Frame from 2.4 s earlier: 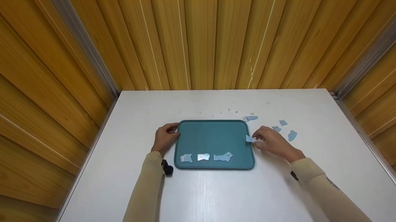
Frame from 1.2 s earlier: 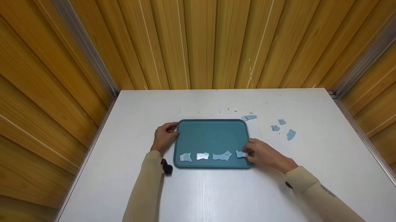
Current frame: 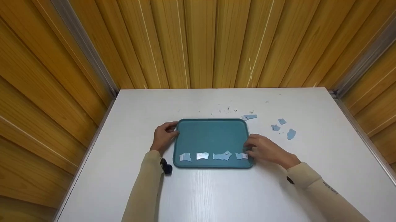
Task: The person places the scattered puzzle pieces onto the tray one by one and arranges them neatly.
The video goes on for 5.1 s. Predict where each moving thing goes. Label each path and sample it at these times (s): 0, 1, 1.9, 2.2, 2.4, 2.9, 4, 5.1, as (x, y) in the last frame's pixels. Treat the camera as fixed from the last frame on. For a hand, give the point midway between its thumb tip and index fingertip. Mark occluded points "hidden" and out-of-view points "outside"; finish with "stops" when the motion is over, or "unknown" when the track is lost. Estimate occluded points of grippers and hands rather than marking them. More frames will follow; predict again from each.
long light blue puzzle piece with dark mark: (249, 117) (249, 117) (249, 117) (249, 117) (249, 117) (248, 118) (252, 125) (254, 123)
right hand: (249, 153) (257, 125) (256, 119) (256, 119) (255, 120) (257, 122) (261, 127) (261, 128)

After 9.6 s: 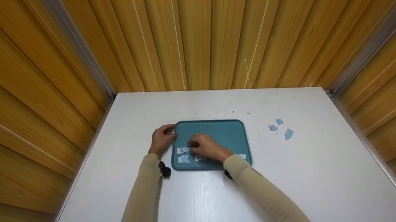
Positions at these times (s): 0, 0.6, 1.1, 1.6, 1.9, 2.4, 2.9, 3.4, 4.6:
right hand: (191, 150) (207, 142) (229, 134) (250, 131) (262, 131) (279, 131) (291, 133) (292, 136) (293, 143)

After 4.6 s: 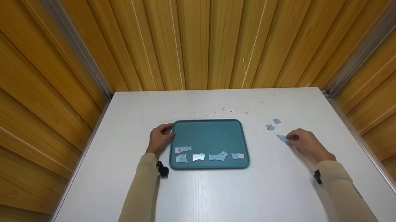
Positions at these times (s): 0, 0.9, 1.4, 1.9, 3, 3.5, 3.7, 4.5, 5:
tapered light blue puzzle piece: (283, 138) (277, 136) (264, 135) (246, 134) (215, 141) (206, 145) (204, 147) stops
right hand: (290, 142) (285, 141) (272, 139) (254, 139) (222, 145) (213, 148) stops

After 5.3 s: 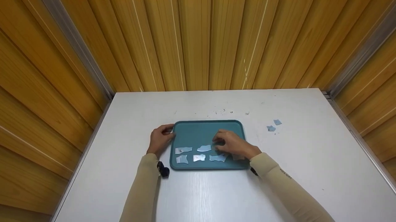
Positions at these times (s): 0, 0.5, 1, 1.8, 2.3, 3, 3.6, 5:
right hand: (217, 147) (232, 140) (247, 135) (269, 132) (275, 131) (276, 131) (274, 132) (272, 135)

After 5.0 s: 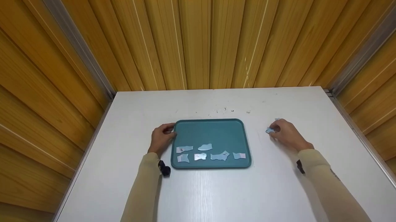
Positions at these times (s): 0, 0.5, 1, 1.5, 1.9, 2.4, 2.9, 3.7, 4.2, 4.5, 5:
small star-shaped light blue puzzle piece: (270, 131) (260, 130) (248, 132) (235, 137) (227, 142) (222, 146) stops
right hand: (274, 133) (263, 132) (251, 134) (238, 140) (230, 145) (225, 148) (224, 149) (236, 141) (251, 132) (260, 128) (271, 126)

